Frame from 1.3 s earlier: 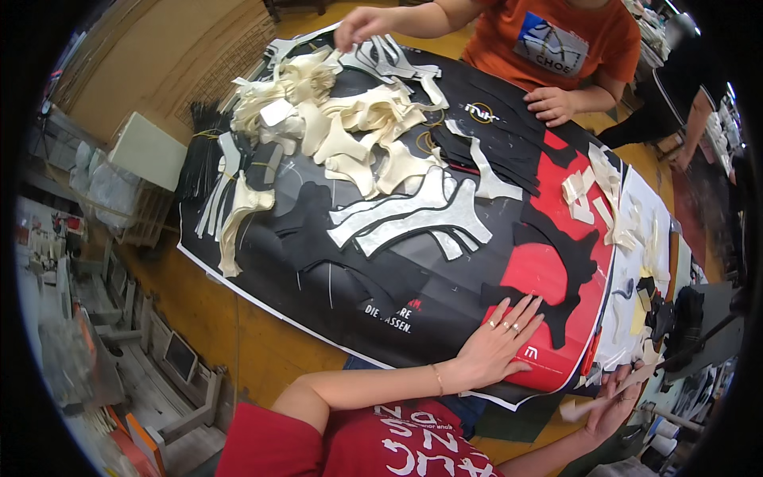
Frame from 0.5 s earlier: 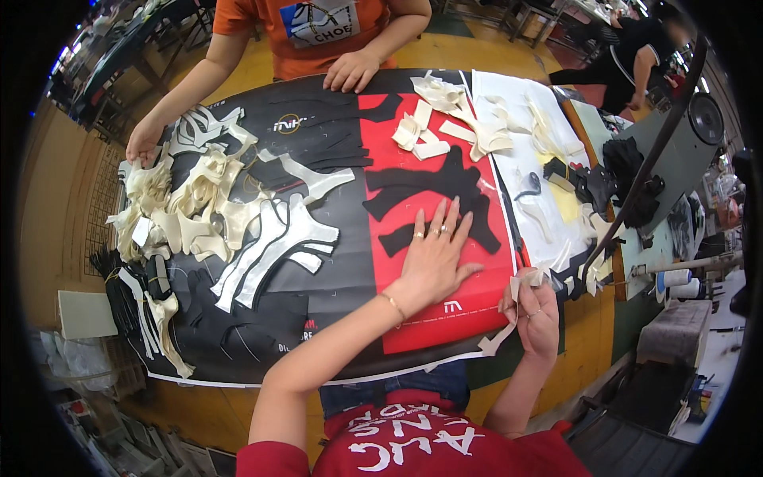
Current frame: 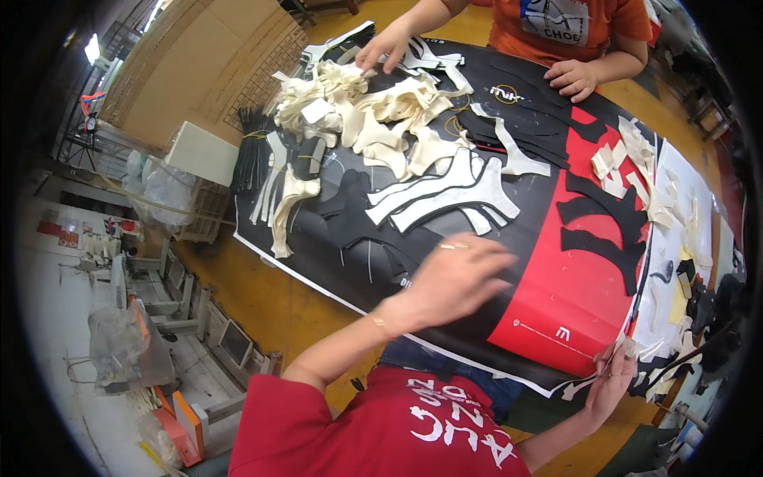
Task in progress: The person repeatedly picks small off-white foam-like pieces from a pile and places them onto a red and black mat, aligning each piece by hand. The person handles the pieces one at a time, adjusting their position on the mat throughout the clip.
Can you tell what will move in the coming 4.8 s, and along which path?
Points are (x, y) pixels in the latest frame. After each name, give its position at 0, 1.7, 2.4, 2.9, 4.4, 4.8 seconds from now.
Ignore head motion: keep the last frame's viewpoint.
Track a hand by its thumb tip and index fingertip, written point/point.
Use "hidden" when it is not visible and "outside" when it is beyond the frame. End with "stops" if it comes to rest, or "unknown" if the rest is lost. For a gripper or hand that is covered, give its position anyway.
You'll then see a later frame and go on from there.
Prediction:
off-white Y-shaped piece: (602, 367) (600, 357) (529, 293) (526, 292) (533, 290) (533, 287)
black Y-shaped fabric piece: hidden (563, 307) (587, 321) stops
left hand: (497, 290)/(507, 260) (515, 352)/(540, 304) (480, 338)/(493, 307) unknown
right hand: (623, 348)/(619, 339) (608, 356)/(615, 345) (527, 293)/(534, 275) (526, 289)/(534, 275) (531, 287)/(541, 268) (531, 285)/(547, 265)

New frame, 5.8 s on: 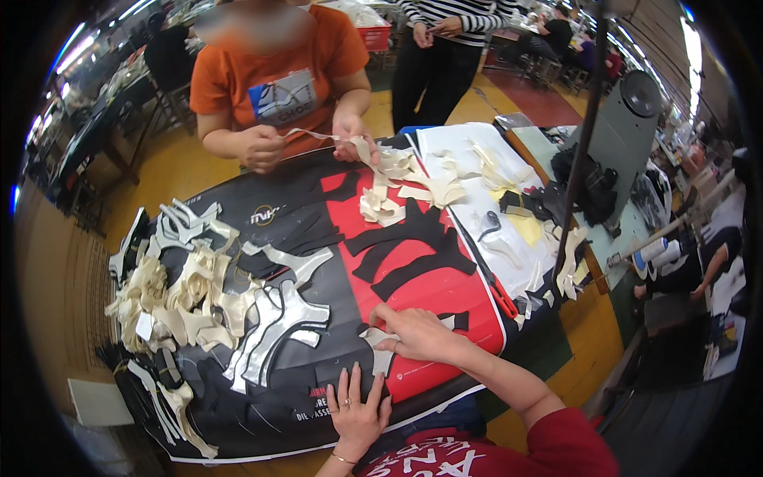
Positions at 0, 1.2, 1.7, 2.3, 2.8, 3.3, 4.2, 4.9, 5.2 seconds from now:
off-white Y-shaped piece: (384, 342) (373, 345) (383, 345) (390, 339) (389, 339) (401, 338) (393, 355) (411, 360) (409, 368)
black Y-shaped fabric piece: (459, 322) (459, 322) (459, 322) (459, 322) (459, 322) (459, 322) (419, 345) (427, 335) (431, 329)
left hand: (386, 396)/(379, 375) (374, 393)/(364, 374) (382, 397)/(375, 375) (384, 367)/(379, 335) (383, 368)/(371, 335) (376, 373)/(368, 339) (359, 348)/(363, 325) (378, 364)/(380, 357) (389, 363)/(391, 357)
right hand: (380, 347)/(378, 320) (372, 350)/(367, 325) (378, 348)/(374, 324) (386, 340)/(377, 312) (394, 337)/(398, 304) (441, 320)/(439, 301) (434, 374)/(422, 366) (437, 363)/(431, 341) (425, 367)/(409, 351)

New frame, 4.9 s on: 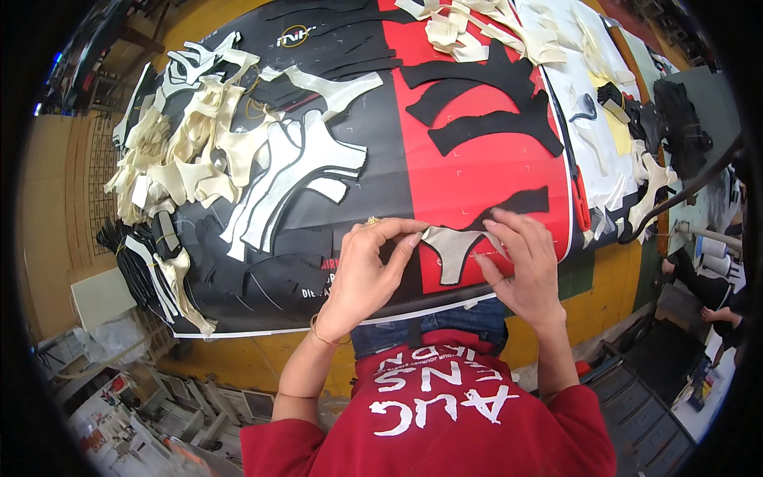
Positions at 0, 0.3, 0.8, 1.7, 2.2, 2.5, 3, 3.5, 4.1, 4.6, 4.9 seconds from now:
off-white Y-shaped piece: (458, 243) (456, 256) (459, 245) (510, 266) (500, 271) (457, 224) (446, 226) (443, 224) (443, 211) stops
black Y-shaped fabric piece: (489, 218) (501, 212) (461, 219) (459, 212) stops
left hand: (415, 239)/(420, 230) (431, 243)/(435, 235) (433, 210)/(434, 207) (501, 286)/(499, 263) (459, 289)/(455, 260) (420, 286)/(415, 258) (424, 282)/(418, 256) (423, 284)/(423, 248) (421, 283)/(421, 247) (422, 285)/(422, 248) (441, 255)/(433, 199)
right hand: (486, 256)/(490, 227) (475, 259)/(463, 234) (470, 230)/(467, 229) (526, 247)/(538, 214) (485, 275)/(476, 264) (458, 227)/(451, 220) (453, 222)/(438, 214) (454, 217)/(438, 211) (439, 201)/(444, 188) (440, 203)/(443, 176) (443, 202)/(443, 167)

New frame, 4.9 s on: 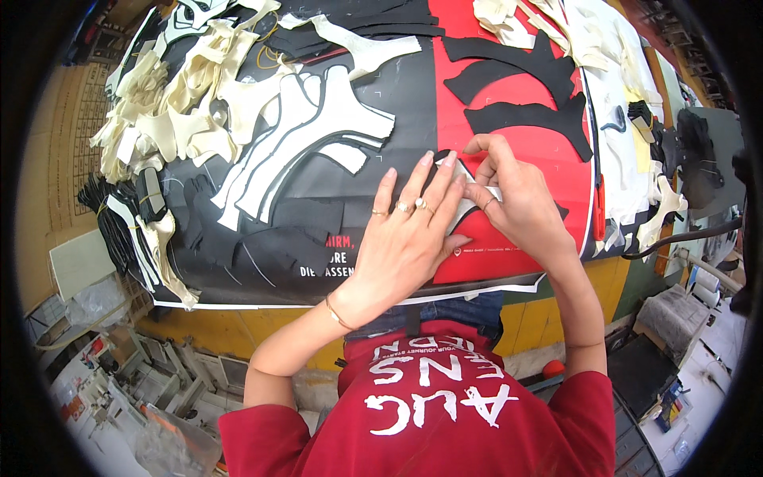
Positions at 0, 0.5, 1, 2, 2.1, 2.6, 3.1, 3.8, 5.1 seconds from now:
off-white Y-shaped piece: (467, 194) (465, 194) (479, 195) (472, 200) (471, 199) (472, 200) (451, 210) (468, 203) (535, 145)
left hand: (455, 243)/(457, 183) (456, 234)/(455, 171) (448, 236)/(472, 188) (473, 277)/(483, 214) (474, 273)/(484, 213) (478, 271)/(484, 213) (467, 262)/(481, 209) (480, 278)/(485, 216) (478, 276)/(464, 210)
right hand: (466, 188)/(472, 151) (468, 187)/(483, 158) (515, 202)/(525, 210) (509, 203)/(521, 206) (508, 202)/(520, 205) (508, 202)/(513, 209) (458, 255)/(462, 243) (501, 208)/(514, 210) (602, 153)/(578, 150)

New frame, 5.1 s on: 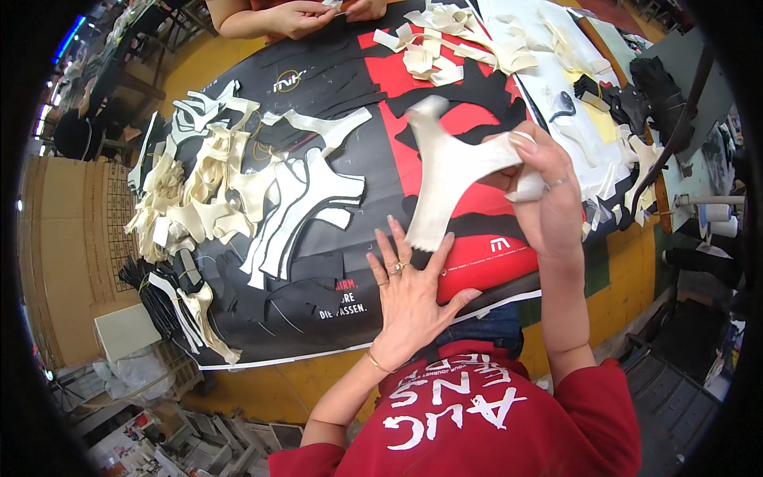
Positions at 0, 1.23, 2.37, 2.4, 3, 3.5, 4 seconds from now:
off-white Y-shaped piece: (459, 165) (441, 275) (429, 246) (429, 246) (431, 248) (438, 276) (439, 243)
left hand: (475, 291)/(446, 237) (422, 261)/(416, 242) (410, 297)/(408, 273) (410, 297)/(408, 272) (407, 300)/(418, 273) stops
right hand: (518, 146)/(498, 153) (453, 271)/(455, 260) (436, 233)/(425, 226) (436, 232)/(425, 226) (437, 232)/(424, 226) (457, 276)/(434, 265) (442, 241)/(448, 231)

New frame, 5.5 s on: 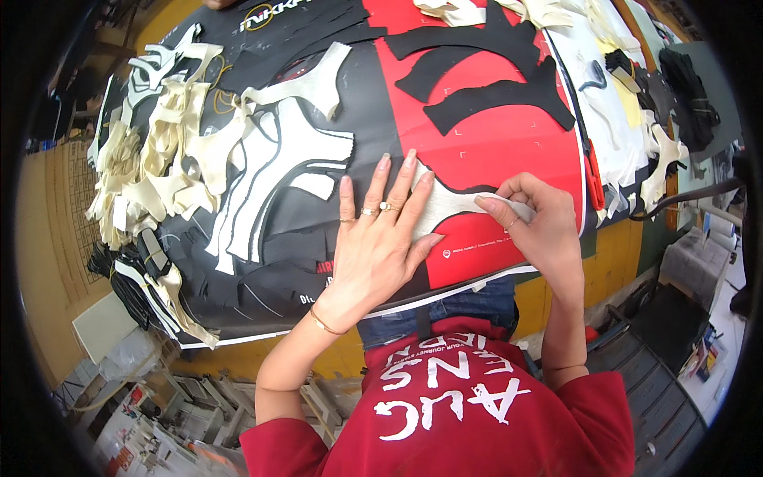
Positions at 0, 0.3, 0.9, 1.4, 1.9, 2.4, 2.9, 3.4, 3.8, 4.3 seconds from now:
off-white Y-shaped piece: (451, 204) (450, 202) (432, 194) (424, 200) (423, 200) (430, 198) (421, 201) (458, 219) (443, 229) (401, 227)
black Y-shaped fabric piece: (460, 191) (460, 191) (438, 184) (426, 191) (432, 192) (432, 192) (422, 196) (459, 216) (443, 227) (400, 224)
left hand: (433, 238)/(431, 178) (431, 236)/(440, 185) (398, 232)/(400, 177) (477, 265)/(483, 193) (484, 273)/(486, 198) (495, 264)/(487, 193) (485, 257)/(487, 179) (449, 219)/(440, 199) (440, 237)/(429, 213) (375, 236)/(348, 232)
right hand: (481, 200)/(502, 200) (482, 195)/(501, 199) (503, 199)/(525, 208) (504, 202)/(518, 211) (507, 204)/(515, 212) (520, 217)/(544, 194) (484, 237)/(506, 188) (513, 223)/(524, 193) (476, 229)/(483, 212) (426, 232)/(435, 209)

